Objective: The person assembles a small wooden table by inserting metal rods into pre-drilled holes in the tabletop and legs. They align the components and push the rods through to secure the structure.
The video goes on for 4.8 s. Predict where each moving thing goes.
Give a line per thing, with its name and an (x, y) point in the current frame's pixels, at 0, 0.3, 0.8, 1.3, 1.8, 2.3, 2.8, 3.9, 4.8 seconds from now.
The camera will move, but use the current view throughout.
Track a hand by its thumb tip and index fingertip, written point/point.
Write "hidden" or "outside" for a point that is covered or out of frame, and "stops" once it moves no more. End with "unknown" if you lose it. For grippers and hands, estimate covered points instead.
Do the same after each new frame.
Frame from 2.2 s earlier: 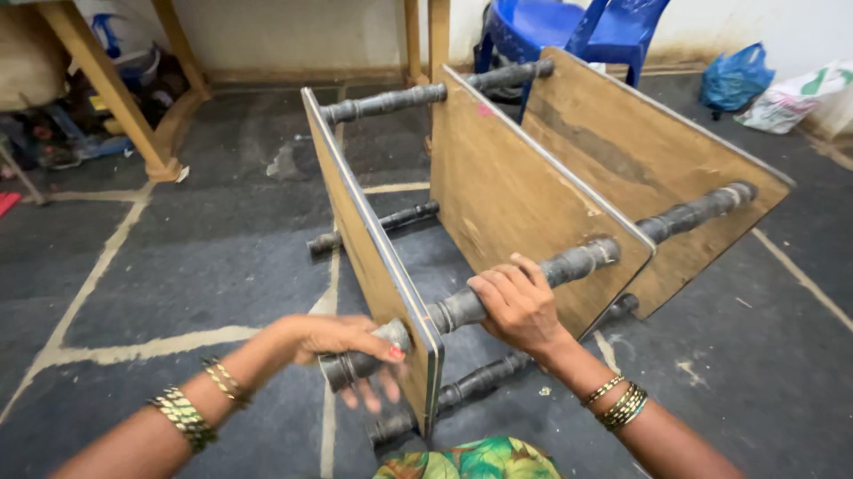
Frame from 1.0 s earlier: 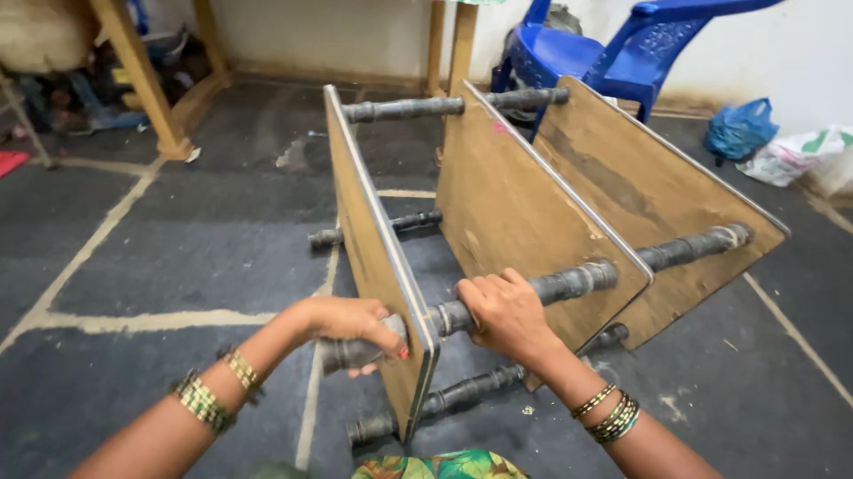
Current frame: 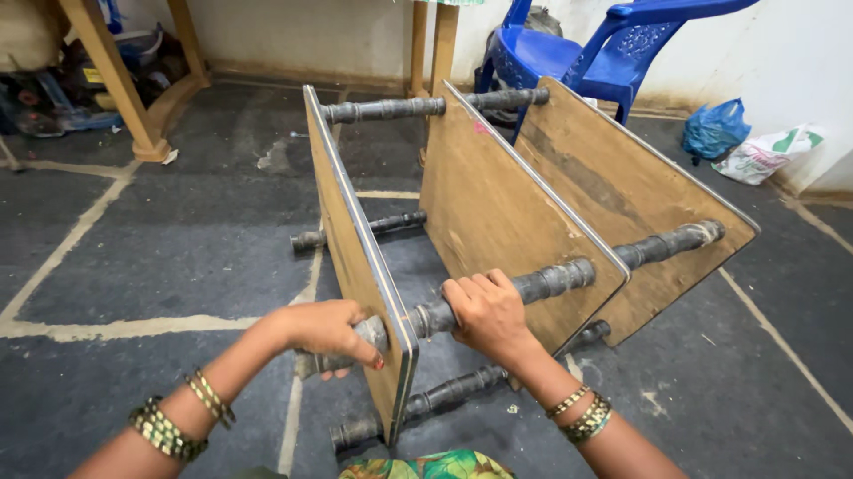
three-tier wooden table with grey legs: (496, 220) (501, 222) (493, 220) (496, 215) (494, 217) (507, 215) (487, 224) (481, 237) (489, 225)
left hand: (377, 366)/(365, 363) (361, 366)/(349, 337) (370, 361)/(361, 379) (356, 357)/(348, 339) (381, 366)/(382, 359) (374, 347)/(370, 335) (380, 368)/(372, 373) (360, 373)/(349, 347) (358, 356)/(350, 336)
right hand: (454, 308)/(452, 298) (463, 340)/(451, 320) (441, 306)/(432, 293) (458, 339)/(442, 317) (448, 314)/(434, 293) (477, 342)/(460, 319) (445, 316)/(443, 301) (453, 311)/(447, 297) (470, 327)/(452, 301)

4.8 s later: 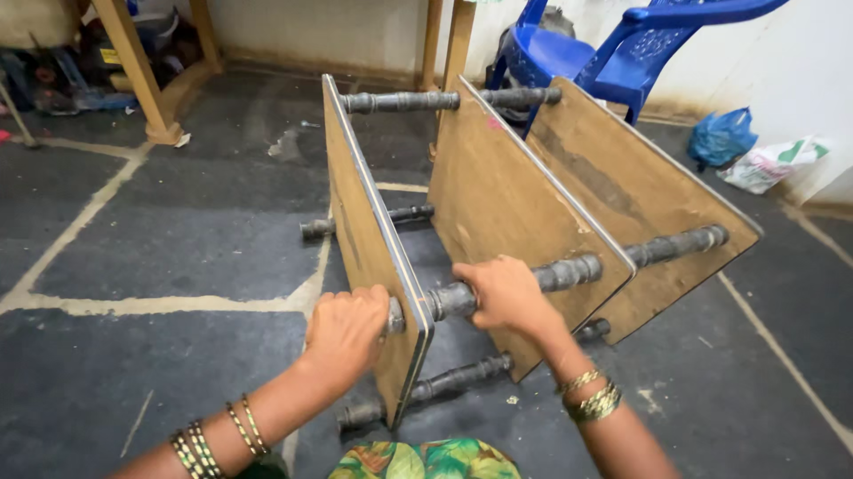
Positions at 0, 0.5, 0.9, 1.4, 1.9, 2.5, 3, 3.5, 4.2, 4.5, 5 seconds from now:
left hand: (376, 334)/(369, 313) (398, 358)/(373, 340) (371, 317)/(371, 315) (399, 340)/(386, 342) (375, 331)/(369, 315) (363, 315)/(366, 308) (369, 326)/(368, 315) (371, 333)/(369, 312) (372, 331)/(359, 314) (376, 327)/(366, 304) (389, 346)/(376, 344)
right hand: (483, 311)/(466, 286) (471, 297)/(468, 283) (486, 319)/(478, 302) (472, 287)/(467, 266) (467, 284)/(467, 271) (470, 301)/(457, 274) (448, 294)/(448, 277) (455, 319)/(445, 291) (449, 290)/(445, 270) (464, 306)/(445, 283) (429, 306)/(430, 282)

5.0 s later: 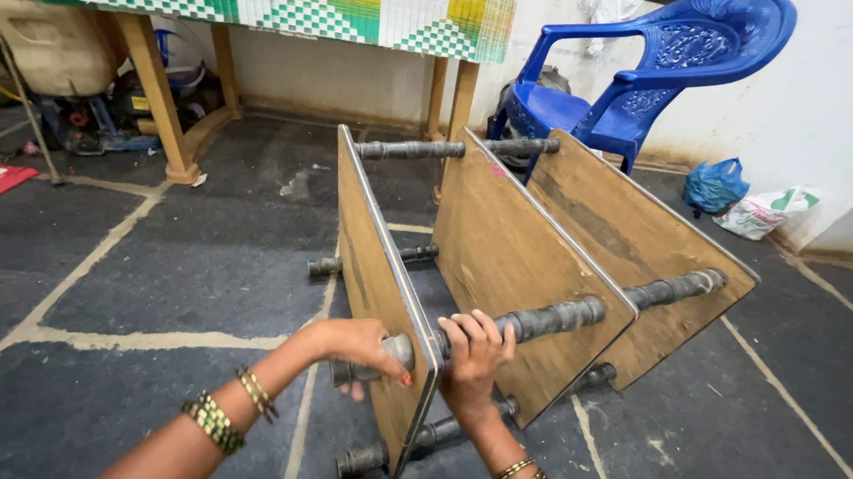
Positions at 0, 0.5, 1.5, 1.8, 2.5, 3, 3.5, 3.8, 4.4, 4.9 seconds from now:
three-tier wooden table with grey legs: (507, 258) (509, 251) (512, 249) (525, 254) (517, 256) (513, 253) (515, 257) (516, 265) (508, 272) (507, 259)
left hand: (405, 383)/(389, 380) (382, 370)/(378, 351) (385, 369)/(382, 349) (392, 369)/(387, 343) (385, 376)/(376, 364) (384, 372)/(376, 352) (382, 370)/(373, 352) (381, 372)/(375, 353) (384, 377)/(383, 355) (382, 369)/(378, 344)
right hand: (443, 344)/(446, 320) (454, 355)/(446, 338) (455, 351)/(451, 322) (460, 349)/(450, 333) (447, 344)/(449, 329) (457, 347)/(449, 336) (447, 346)/(449, 330) (450, 352)/(447, 333) (451, 356)/(444, 332) (450, 349)/(439, 330)

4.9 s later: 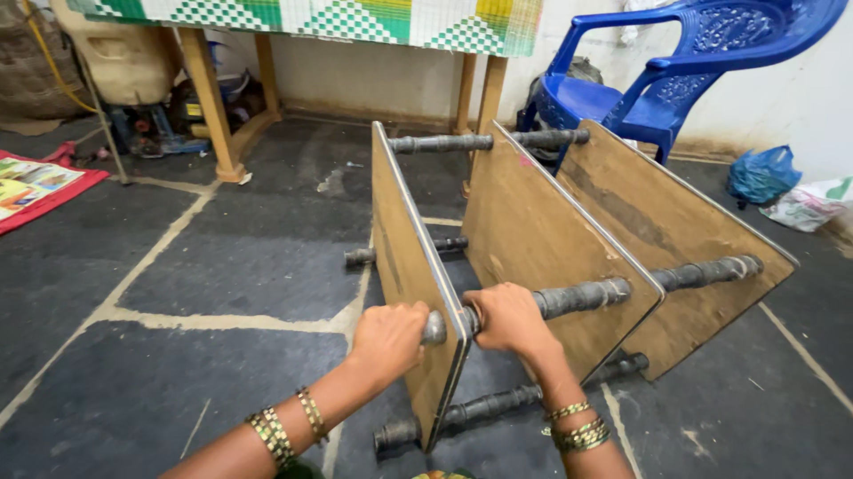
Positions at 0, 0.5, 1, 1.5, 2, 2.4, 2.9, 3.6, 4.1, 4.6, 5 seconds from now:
three-tier wooden table with grey legs: (536, 243) (552, 237) (567, 223) (568, 226) (560, 230) (552, 234) (535, 241) (510, 235) (497, 236) (497, 232) (505, 241)
left hand: (417, 345)/(414, 322) (426, 350)/(420, 326) (432, 336)/(439, 291) (483, 364)/(483, 330) (478, 352)/(482, 330) (465, 340)/(464, 330) (437, 351)/(439, 330) (329, 304)/(330, 277) (311, 282)/(317, 260) (401, 274)/(402, 259) (499, 318)/(485, 301)
right hand: (481, 328)/(471, 310) (496, 324)/(489, 303) (522, 319)/(529, 296) (620, 337)/(657, 339) (615, 346)/(619, 347) (607, 352)/(608, 364) (604, 360)/(612, 357) (521, 378)/(533, 366) (495, 358)/(516, 359) (570, 315)/(588, 292) (562, 300)/(562, 274)

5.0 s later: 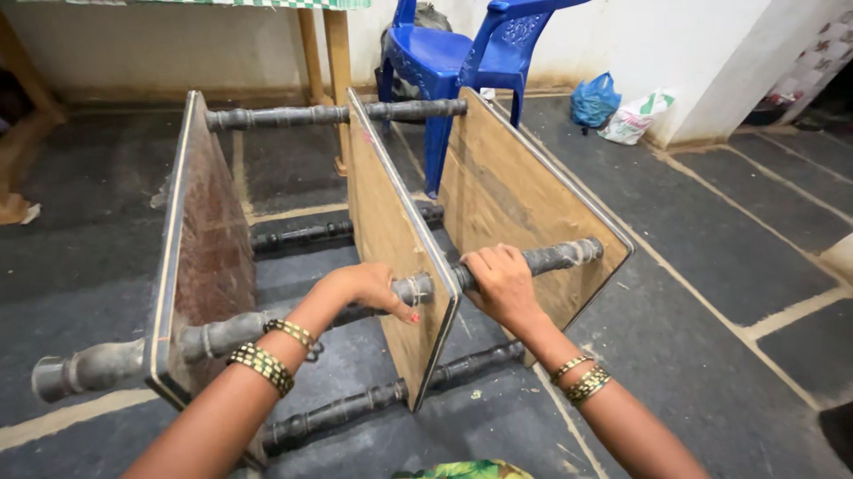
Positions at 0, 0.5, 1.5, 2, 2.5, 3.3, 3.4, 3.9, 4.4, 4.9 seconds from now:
left hand: (411, 324)/(392, 306) (395, 312)/(382, 310) (388, 301)/(387, 294) (386, 301)/(385, 294) (387, 304)/(386, 293) (392, 303)/(389, 293) (392, 304)/(388, 294) (409, 327)/(389, 311) (395, 315)/(385, 301) (394, 315)/(383, 299)
right hand: (469, 285)/(464, 260) (468, 299)/(460, 273) (492, 294)/(483, 275) (486, 287)/(473, 263) (463, 282)/(462, 263) (474, 298)/(461, 277) (470, 296)/(458, 272) (445, 291)/(450, 280) (444, 306)/(446, 282) (452, 290)/(455, 267)

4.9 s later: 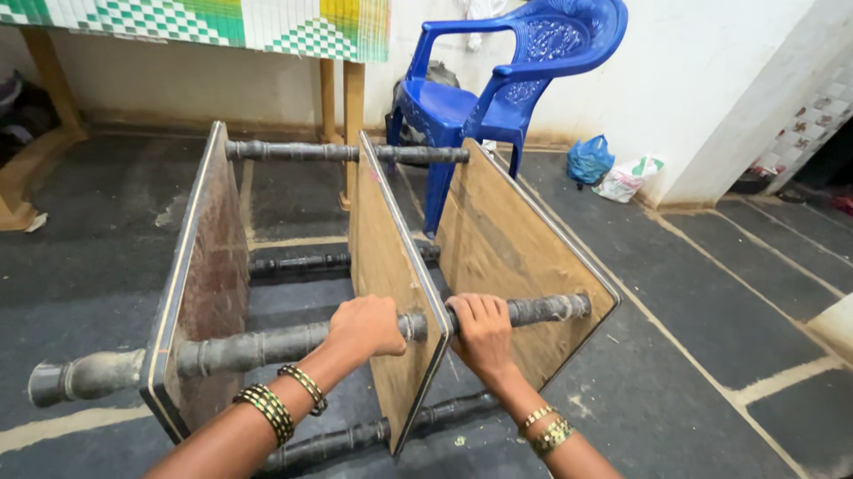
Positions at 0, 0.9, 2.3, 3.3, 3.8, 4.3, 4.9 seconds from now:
three-tier wooden table with grey legs: (393, 273) (394, 272) (393, 281) (355, 289) (358, 279) stops
left hand: (391, 346)/(381, 330) (393, 341)/(381, 324) (386, 338)/(385, 326) (319, 348)/(311, 324) (335, 351)/(337, 339) (339, 356)/(337, 343) (333, 355)/(332, 339)
right hand: (447, 324)/(451, 302) (458, 326)/(461, 301) (474, 321)/(470, 300) (405, 350)/(409, 321) (411, 367)/(408, 311) (435, 342)/(428, 322) (420, 355)/(416, 333)

